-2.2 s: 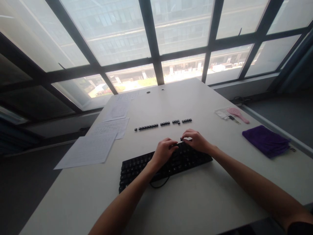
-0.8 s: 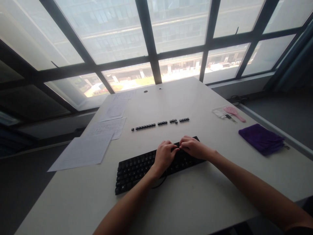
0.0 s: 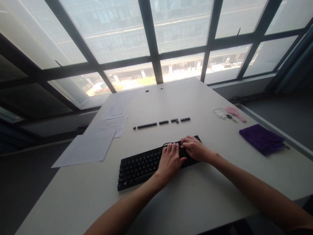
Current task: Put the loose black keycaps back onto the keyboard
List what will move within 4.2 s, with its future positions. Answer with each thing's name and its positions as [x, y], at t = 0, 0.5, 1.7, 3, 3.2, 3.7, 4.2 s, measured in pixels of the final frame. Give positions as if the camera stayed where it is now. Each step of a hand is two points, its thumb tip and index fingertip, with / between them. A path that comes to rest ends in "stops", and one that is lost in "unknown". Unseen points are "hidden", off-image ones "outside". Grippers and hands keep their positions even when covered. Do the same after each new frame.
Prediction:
black keycap: [178, 122] [178, 122] [178, 122] [185, 143] [185, 143] [185, 144] hidden
black keycap: [189, 118] hidden [194, 129] [190, 140] stops
left hand: [185, 157]/[180, 145] [175, 128]/[176, 124] [182, 129]/[182, 127] [185, 146]/[185, 143] [185, 146]/[184, 144] stops
right hand: [186, 147]/[182, 151] [186, 121]/[183, 121] [194, 130]/[193, 132] [189, 144]/[189, 146] stops

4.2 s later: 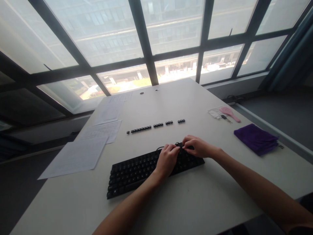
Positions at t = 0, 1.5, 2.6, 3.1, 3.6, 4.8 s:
black keycap: [179, 121] [179, 121] [179, 121] [181, 142] [187, 145] hidden
black keycap: [181, 121] [181, 121] [181, 121] [184, 142] [188, 144] hidden
black keycap: [184, 121] [184, 121] [183, 120] [190, 136] [190, 142] [189, 142]
left hand: [178, 151]/[182, 149] [181, 154]/[181, 148] [180, 123]/[183, 122] [184, 143]/[186, 141] [188, 146]/[190, 145] [189, 148]/[191, 148]
right hand: [186, 150]/[185, 152] [186, 150]/[185, 153] [183, 121]/[180, 122] [190, 136]/[189, 137] [191, 145]/[189, 148] [192, 145]/[191, 150]

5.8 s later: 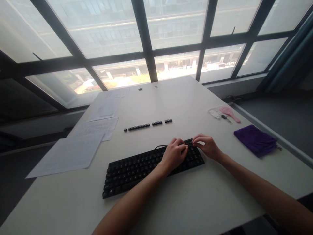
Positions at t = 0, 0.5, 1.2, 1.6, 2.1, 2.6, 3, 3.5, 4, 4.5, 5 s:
black keycap: [125, 130] [125, 130] [125, 130] [125, 130] [121, 134] [124, 133] [113, 149] [105, 165] [108, 167] stops
black keycap: [130, 129] [130, 129] [130, 129] [130, 129] [124, 133] [132, 141] [127, 154] [119, 164] stops
left hand: [189, 147]/[188, 151] [188, 148]/[188, 150] [136, 136]/[137, 133] [119, 135]/[119, 130] [122, 134]/[125, 133] [125, 134]/[126, 131] [115, 150]/[118, 145] [108, 166]/[110, 163] [109, 168]/[112, 164] [112, 168]/[114, 166] [110, 167]/[112, 162]
right hand: [193, 143]/[193, 145] [196, 147]/[194, 149] [164, 135]/[162, 136] [132, 131]/[132, 131] [126, 133]/[126, 134] [132, 140]/[131, 142] [126, 154]/[126, 156] [120, 164]/[119, 167] [118, 165]/[116, 168] [118, 165]/[118, 170] [121, 166]/[118, 171]

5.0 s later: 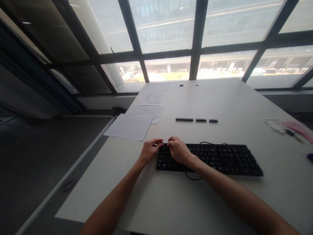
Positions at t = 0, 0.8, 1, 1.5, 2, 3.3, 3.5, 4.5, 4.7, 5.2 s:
left hand: [163, 143]/[163, 140] [160, 144]/[163, 142] [161, 144]/[163, 142] [161, 144]/[166, 144] [159, 147]/[167, 145] [161, 146]/[163, 144] [162, 146]/[163, 145] [161, 145]/[163, 145] [161, 145]/[163, 145] [157, 147]/[164, 146]

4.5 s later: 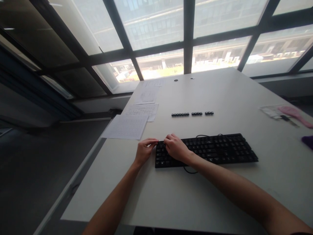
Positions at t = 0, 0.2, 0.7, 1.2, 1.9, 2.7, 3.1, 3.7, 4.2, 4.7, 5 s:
black keycap: [173, 115] [173, 115] [173, 115] [173, 115] [172, 115] [168, 141] [168, 141] [167, 142] [168, 142] [167, 142] hidden
black keycap: [175, 115] [175, 115] [175, 115] [175, 115] [175, 115] [172, 140] [173, 141] [172, 141] [172, 141] [172, 141] hidden
left hand: [158, 142]/[159, 141] [158, 142]/[160, 141] [154, 145]/[161, 143] [152, 139]/[158, 136] [172, 115]/[174, 114] [168, 141]/[170, 141] [168, 142]/[170, 141] [168, 143]/[172, 144] [164, 145]/[172, 144] [164, 145]/[171, 144] [166, 137]/[170, 137]
right hand: [167, 144]/[165, 147] [166, 144]/[165, 146] [166, 144]/[165, 146] [171, 139]/[166, 140] [175, 114]/[174, 116] [173, 141]/[171, 143] [173, 141]/[171, 143] [173, 141]/[172, 144] [172, 142]/[172, 146] [174, 142]/[172, 146] [177, 138]/[173, 140]

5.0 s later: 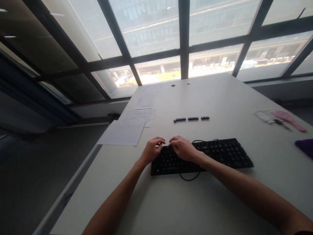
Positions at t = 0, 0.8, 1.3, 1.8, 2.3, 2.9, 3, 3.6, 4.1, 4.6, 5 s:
black keycap: [175, 121] [170, 121] [172, 145] [171, 146] [171, 146] [172, 146] [172, 146] hidden hidden hidden hidden
black keycap: [178, 119] [174, 120] [177, 144] [177, 144] [177, 145] [177, 144] [177, 145] hidden hidden hidden hidden
black keycap: [180, 119] [180, 119] [180, 119] [180, 119] [180, 119] [180, 119] [180, 119] [180, 119] [179, 119] [179, 138] [181, 145]
black keycap: [182, 119] [182, 119] [182, 119] [182, 119] [182, 119] [182, 119] [182, 119] [182, 119] [182, 117] [184, 137] [184, 144]
left hand: [162, 143]/[166, 142] [170, 125]/[172, 123] [171, 146]/[174, 145] [171, 147]/[174, 147] [171, 147]/[174, 147] [171, 147]/[174, 147] [171, 146]/[174, 147] [173, 142]/[175, 141] [180, 120]/[181, 118] [179, 137]/[180, 136] [181, 145]/[183, 145]
right hand: [173, 144]/[169, 145] [175, 122]/[173, 123] [178, 144]/[176, 147] [177, 145]/[175, 147] [178, 145]/[175, 148] [177, 145]/[176, 149] [177, 145]/[176, 150] [179, 142]/[178, 142] [182, 118]/[181, 119] [183, 136]/[183, 137] [184, 145]/[183, 147]

